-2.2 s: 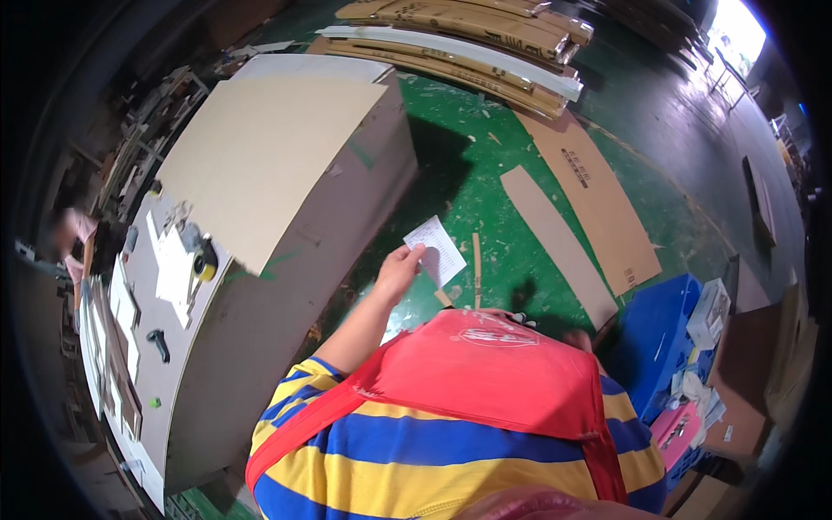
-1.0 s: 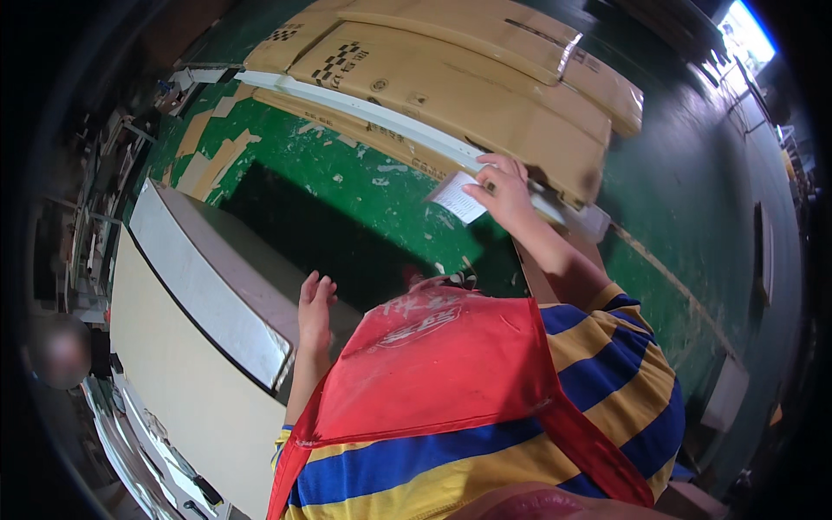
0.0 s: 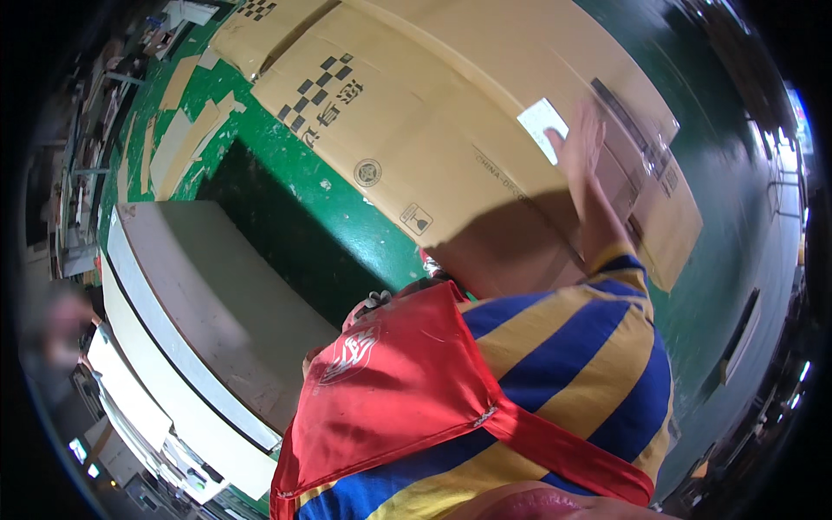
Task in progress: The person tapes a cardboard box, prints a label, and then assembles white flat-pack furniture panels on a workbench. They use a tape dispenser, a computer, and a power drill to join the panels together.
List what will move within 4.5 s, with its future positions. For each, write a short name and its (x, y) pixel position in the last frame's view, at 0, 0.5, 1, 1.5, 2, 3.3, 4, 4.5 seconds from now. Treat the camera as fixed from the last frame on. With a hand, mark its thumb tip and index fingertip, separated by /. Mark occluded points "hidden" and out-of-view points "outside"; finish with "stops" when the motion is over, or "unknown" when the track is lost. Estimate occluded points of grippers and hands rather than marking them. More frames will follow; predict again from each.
left hand: (318, 346)/(322, 339) (337, 326)/(332, 325) (370, 383)/(370, 383) (404, 450)/(407, 447) (401, 478)/(410, 475) (334, 507)/(338, 507) (252, 503)/(253, 501) (224, 499)/(225, 498)
right hand: (550, 131)/(572, 105) (543, 143)/(561, 112) (456, 188)/(451, 158) (352, 402)/(334, 400) (302, 468)/(292, 470) (252, 510)/(248, 509) (225, 498)/(223, 495) (199, 487)/(197, 485)

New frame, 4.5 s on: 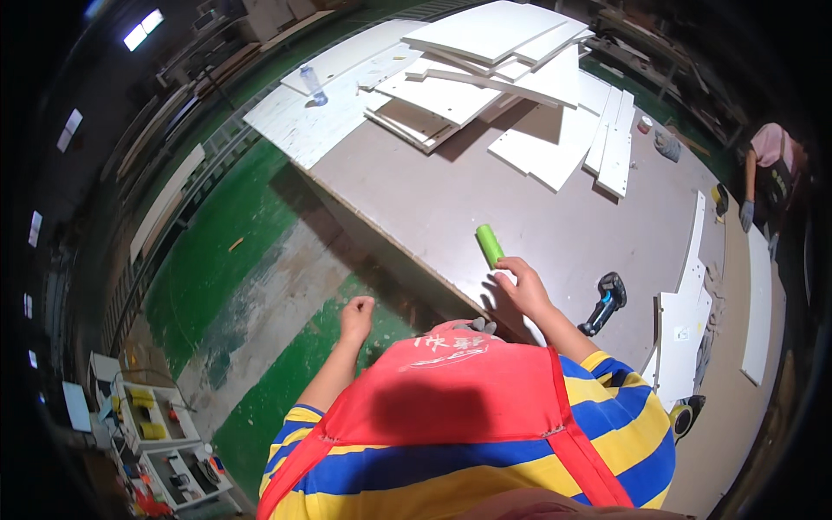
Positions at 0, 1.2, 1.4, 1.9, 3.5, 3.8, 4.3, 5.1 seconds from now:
plain white panel: (484, 31) (484, 31) (484, 31) (496, 30) (547, 225) (570, 231) (621, 276) (643, 279)
black handheld barcode scanner: (605, 302) (605, 302) (605, 302) (605, 302) (605, 302) (612, 304) (643, 346) (687, 355)
left hand: (372, 300)/(371, 300) (414, 94)/(417, 91) (446, 53)/(451, 67) (473, 60)/(474, 66) (480, 179)/(478, 182) (497, 203)/(488, 204) (561, 261)/(544, 264) (591, 286)/(570, 285)
right hand: (501, 275)/(501, 265) (486, 268)/(501, 248) (490, 270)/(506, 254) (511, 249)/(529, 236) (525, 313)/(517, 316) (577, 323)/(594, 327) (632, 359)/(636, 362) (675, 366)/(686, 373)

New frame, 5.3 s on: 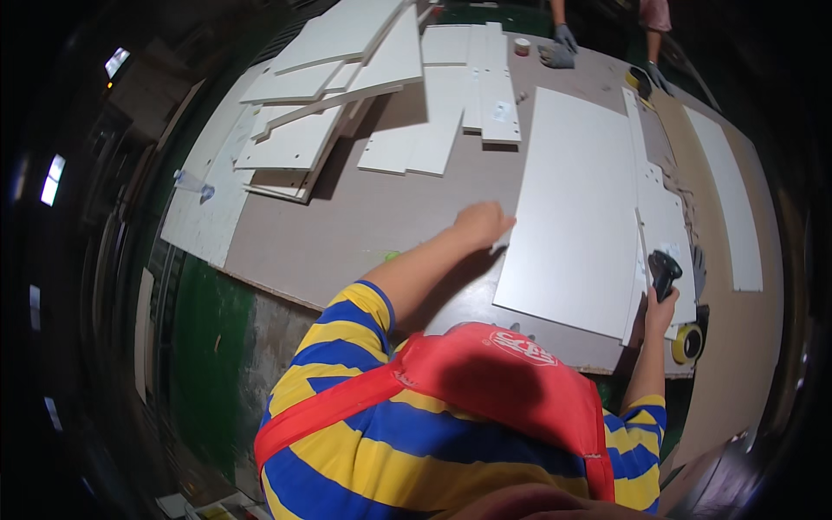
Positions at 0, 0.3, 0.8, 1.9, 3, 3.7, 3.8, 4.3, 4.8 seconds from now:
large white panel with two round holes: (338, 45) (338, 45) (314, 58) (264, 98) (425, 373) (675, 395) (687, 381) (682, 363) (640, 352)
left hand: (507, 217)/(491, 219) (396, 101)/(384, 87) (369, 68)/(360, 58) (373, 169)/(373, 161) (345, 286)/(349, 304) (580, 326)/(560, 345) (593, 317)/(574, 336) (567, 332)/(552, 353) (502, 346)/(494, 365)
right hand: (653, 288)/(670, 287) (650, 292)/(669, 284) (632, 345)/(654, 337) (450, 214)/(447, 215) (549, 412)/(547, 400) (663, 453)/(660, 444) (675, 444)/(671, 436) (692, 402)/(686, 395) (679, 378)/(671, 377)

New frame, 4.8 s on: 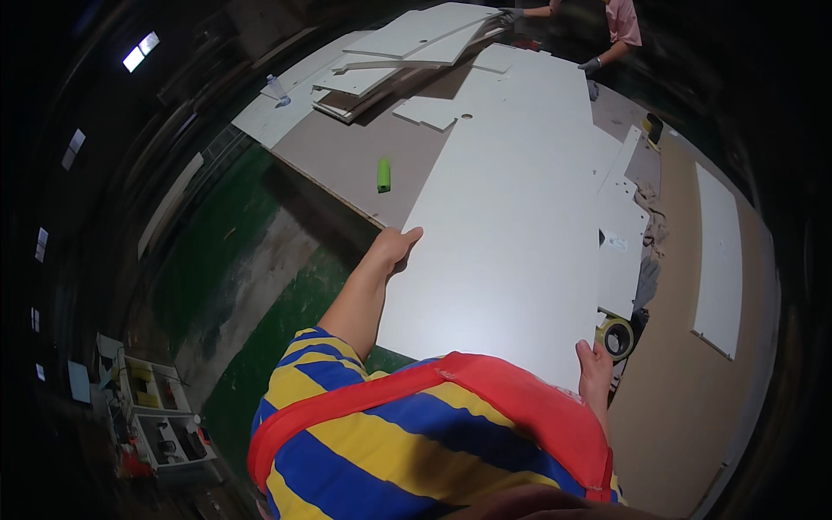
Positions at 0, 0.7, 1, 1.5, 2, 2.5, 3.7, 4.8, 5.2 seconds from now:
green cylindrical roll: (383, 174) (383, 174) (383, 174) (383, 174) (377, 172) (321, 150) (324, 141) stops
large white panel with two round holes: (510, 234) (483, 162) (506, 158) (514, 146) (502, 127) (502, 127) (494, 133) (346, 95) (210, 135)
left hand: (420, 229)/(411, 247) (388, 204)/(390, 211) (416, 188)/(417, 196) (426, 193)/(421, 186) (376, 190)/(383, 180) (319, 165)/(325, 156) (422, 176)/(421, 185) (272, 172)/(275, 179) (199, 200)/(211, 202)
right hand: (582, 344)/(575, 345) (536, 258)/(535, 269) (517, 259)/(536, 248) (511, 262)/(528, 240) (434, 212)/(442, 198) (411, 188)/(421, 181) (543, 247)/(548, 267) (413, 148)/(428, 148) (258, 124)/(264, 127)

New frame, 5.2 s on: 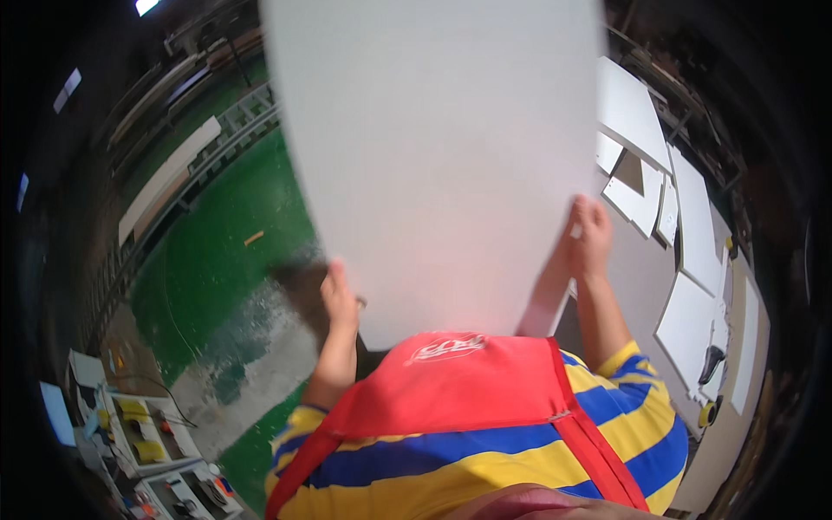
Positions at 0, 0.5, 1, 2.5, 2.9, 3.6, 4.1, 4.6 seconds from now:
large white panel with two round holes: (439, 149) (257, 141) (303, 85) (438, 66) (432, 65) (435, 49) stops
left hand: (335, 262)/(355, 266) (222, 285)/(240, 282) (234, 117)/(242, 126) (369, 64)/(365, 58) (356, 68)/(355, 60) (470, 136)/(480, 124) (572, 150)/(571, 130) (576, 115)/(565, 102)
right hand: (583, 201)/(575, 202) (372, 162)/(381, 177) (368, 97)/(364, 103) (401, 96)/(416, 80) (366, 104)/(375, 100) (416, 252)/(423, 257) (525, 299)/(528, 301) (632, 264)/(631, 267)

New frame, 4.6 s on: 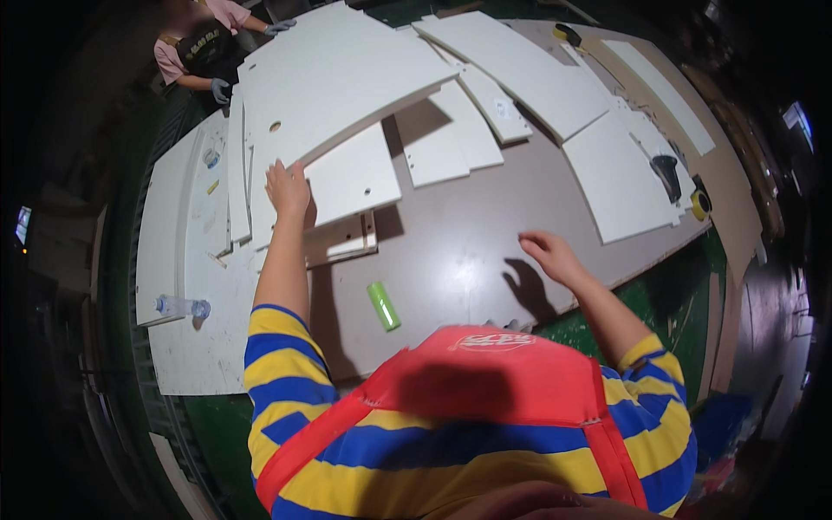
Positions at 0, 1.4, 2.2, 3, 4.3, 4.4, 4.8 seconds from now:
large white panel with two round holes: (338, 81) (362, 119) (461, 224) (593, 212) (563, 117) stops
white panel with small drilled holes: (345, 175) (345, 175) (345, 175) (345, 175) (318, 130) (317, 130) (328, 142)
left hand: (299, 162)/(276, 160) (279, 233)/(268, 230) (339, 302)/(331, 318) (492, 254)/(467, 276) (342, 223)/(355, 231) (335, 220)/(349, 228) (389, 200)/(397, 204)
right hand: (522, 244)/(521, 237) (458, 133)/(469, 137) (566, 247)/(565, 253) (648, 240)/(645, 244) (617, 232)/(613, 215) (617, 233)/(613, 218) (551, 239)/(542, 232)

